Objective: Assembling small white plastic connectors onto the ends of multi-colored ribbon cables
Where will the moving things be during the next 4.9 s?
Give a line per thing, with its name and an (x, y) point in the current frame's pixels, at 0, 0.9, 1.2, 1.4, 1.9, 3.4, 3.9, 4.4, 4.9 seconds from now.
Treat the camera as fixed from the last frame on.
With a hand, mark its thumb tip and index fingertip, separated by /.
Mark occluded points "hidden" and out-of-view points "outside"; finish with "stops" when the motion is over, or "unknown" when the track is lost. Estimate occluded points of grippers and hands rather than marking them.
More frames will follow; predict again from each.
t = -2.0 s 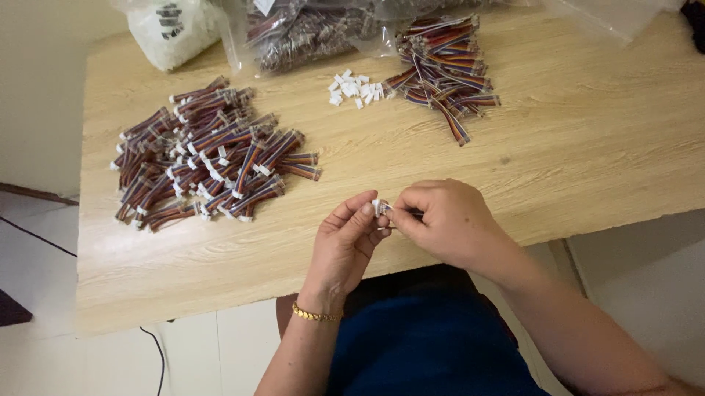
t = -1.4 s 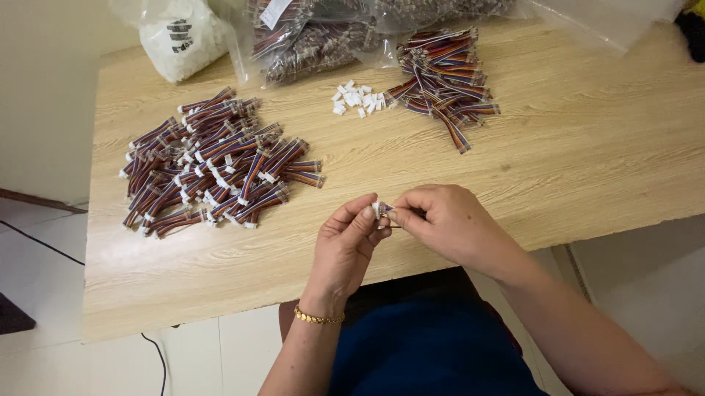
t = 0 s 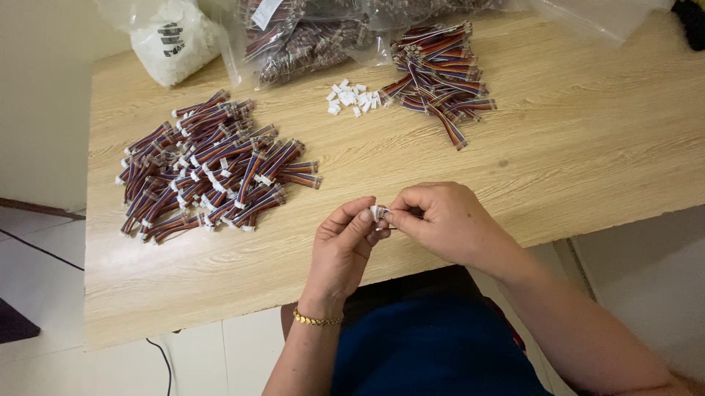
multi-colored ribbon cable: (388, 215) (387, 216) (388, 217) (388, 217) (388, 222) (384, 210) (377, 174) (366, 167) (364, 175)
small white plastic connector: (374, 212) (375, 213) (376, 213) (377, 213) (376, 218) (376, 206) (370, 170) (360, 166) (356, 173)
left hand: (367, 214)/(373, 201) (368, 215)/(373, 201) (370, 215)/(374, 203) (369, 215)/(373, 201) (371, 223)/(373, 207) (372, 205)/(375, 194) (364, 172)/(368, 162) (356, 167)/(359, 158) (353, 175)/(357, 166)
right hand: (393, 215)/(399, 222) (391, 215)/(402, 225) (391, 213)/(402, 222) (392, 216)/(399, 224) (392, 224)/(400, 232) (383, 212)/(388, 217) (379, 175)/(381, 180) (366, 167)/(371, 172) (364, 174)/(365, 177)

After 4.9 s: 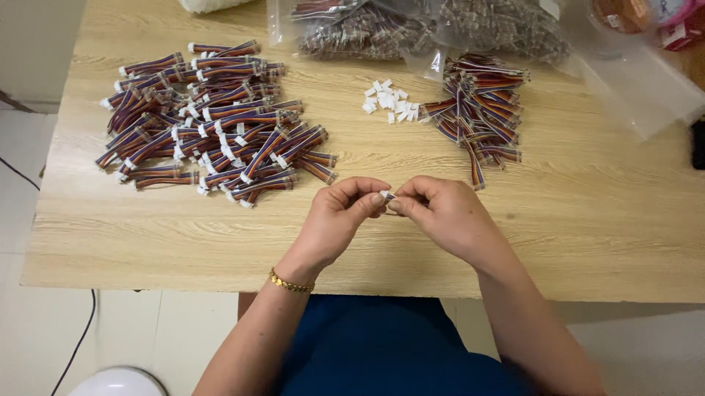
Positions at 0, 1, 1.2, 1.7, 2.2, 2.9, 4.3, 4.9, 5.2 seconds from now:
multi-colored ribbon cable: (394, 201) (413, 226) (411, 237) (418, 238) (416, 239) (418, 240) (427, 194) (420, 200) (426, 201)
small white plastic connector: (384, 195) (400, 217) (400, 227) (404, 226) (402, 227) (405, 232) (387, 172) (383, 176) (387, 173)
left hand: (382, 196)/(387, 187) (400, 220)/(405, 212) (397, 231)/(403, 224) (401, 230)/(406, 221) (400, 230)/(405, 221) (405, 237)/(410, 226) (356, 187)/(376, 177) (415, 204)/(413, 203) (410, 201)/(408, 203)
right hand: (397, 203)/(396, 205) (418, 232)/(419, 236) (418, 240)/(414, 243) (425, 239)/(429, 245) (423, 236)/(427, 246) (427, 243)/(424, 248) (440, 207)/(436, 210) (435, 222)/(431, 227) (438, 223)/(433, 230)

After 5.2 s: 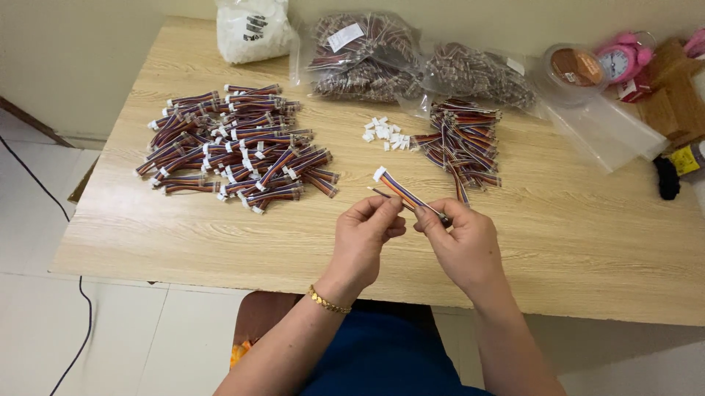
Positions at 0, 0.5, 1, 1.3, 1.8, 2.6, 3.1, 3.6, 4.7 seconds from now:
multi-colored ribbon cable: (411, 198) (412, 202) (420, 208) (416, 211) (404, 217) (406, 220) (407, 221) (404, 220) (394, 217)
small white plastic connector: (379, 174) (386, 181) (399, 190) (398, 194) (392, 212) (390, 216) (389, 218) (387, 217) (380, 213)
left hand: (399, 200)/(397, 204) (389, 197)/(389, 199) (396, 207)/(397, 206) (395, 206)/(397, 207) (392, 207)/(394, 201) (387, 209)/(396, 208) (385, 208)/(394, 208) (384, 211)/(391, 209) (376, 209)/(382, 206)
right hand: (420, 212)/(416, 219) (425, 200)/(427, 189) (411, 210)/(410, 215) (408, 212)/(407, 218) (408, 222)/(411, 228) (410, 227)/(413, 235) (410, 225)/(414, 234) (408, 225)/(412, 233) (400, 223)/(408, 231)

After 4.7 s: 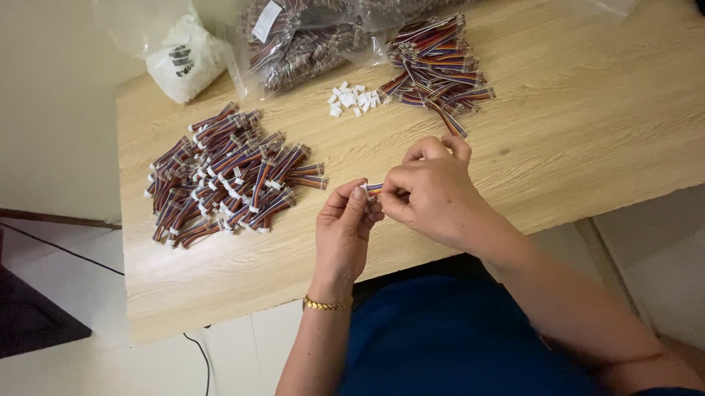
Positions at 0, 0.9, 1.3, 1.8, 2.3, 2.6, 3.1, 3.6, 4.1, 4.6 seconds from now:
multi-colored ribbon cable: (378, 189) (380, 190) (378, 190) (378, 188) (381, 188) (383, 188) (381, 187) (378, 188) (377, 185) (318, 152)
left hand: (358, 189)/(365, 182) (360, 190)/(368, 183) (358, 190)/(367, 182) (361, 191)/(366, 181) (362, 191)/(369, 182) (364, 192)/(369, 183) (364, 193)/(368, 183) (363, 192)/(366, 182) (367, 190)/(368, 181) (289, 165)/(287, 162)
right hand: (384, 194)/(396, 199) (387, 193)/(396, 200) (383, 196)/(396, 203) (383, 192)/(395, 202) (387, 189)/(398, 199) (387, 189)/(399, 201) (387, 191)/(395, 202) (386, 194)/(392, 201) (384, 190)/(388, 196) (398, 153)/(390, 148)

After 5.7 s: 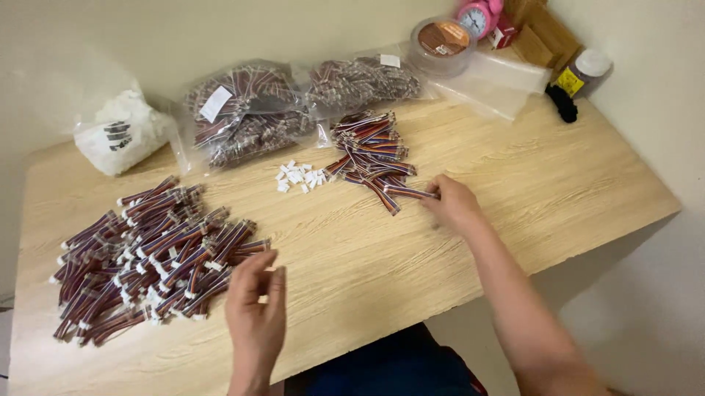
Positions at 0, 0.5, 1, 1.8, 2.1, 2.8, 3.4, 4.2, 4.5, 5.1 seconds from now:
multi-colored ribbon cable: (411, 192) (373, 261) (370, 269) (375, 276) (372, 272) (361, 267) (357, 267) (358, 298) (352, 307) (352, 293)
left hand: (282, 273)/(275, 253) (380, 273)/(376, 253) (367, 275)/(372, 269) (362, 287)/(368, 295) (350, 288)/(358, 293) (351, 283)/(344, 257) (357, 265)/(357, 269) (355, 295)/(359, 297) (335, 294)/(342, 294) (341, 280)/(349, 283)
right hand: (422, 201)/(428, 195) (396, 247)/(398, 223) (376, 252)/(379, 224) (393, 260)/(393, 227) (397, 248)/(394, 217) (362, 268)/(370, 272) (365, 269)/(364, 275) (362, 299)/(365, 305) (354, 309)/(362, 316) (350, 290)/(357, 297)

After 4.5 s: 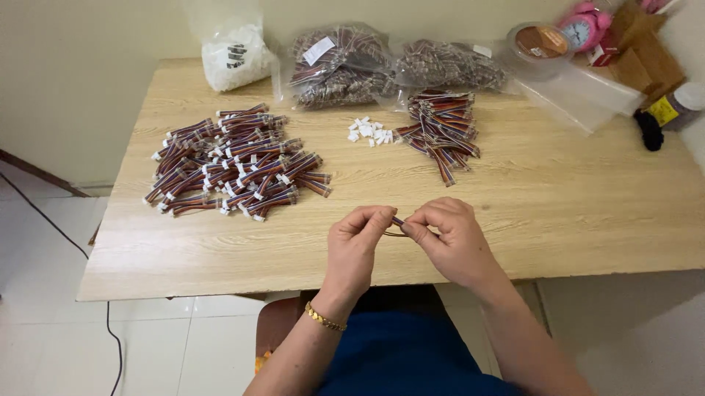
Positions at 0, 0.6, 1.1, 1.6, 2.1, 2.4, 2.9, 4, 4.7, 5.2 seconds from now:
multi-colored ribbon cable: (400, 224) (400, 219) (404, 184) (412, 176) (421, 160) (409, 162) (393, 192) (389, 203) stops
left hand: (388, 210)/(393, 212) (394, 205)/(399, 210) (370, 147)/(365, 143) (374, 145)/(368, 140) (382, 151)/(382, 143) (396, 174)/(401, 164) (375, 191)/(377, 178) (367, 197)/(374, 184) stops
right hand: (402, 225)/(407, 234) (399, 215)/(404, 224) (401, 183)/(402, 190) (411, 174)/(409, 182) (418, 160)/(417, 169) (405, 162)/(407, 169) (392, 193)/(391, 199) (391, 205)/(391, 212) stops

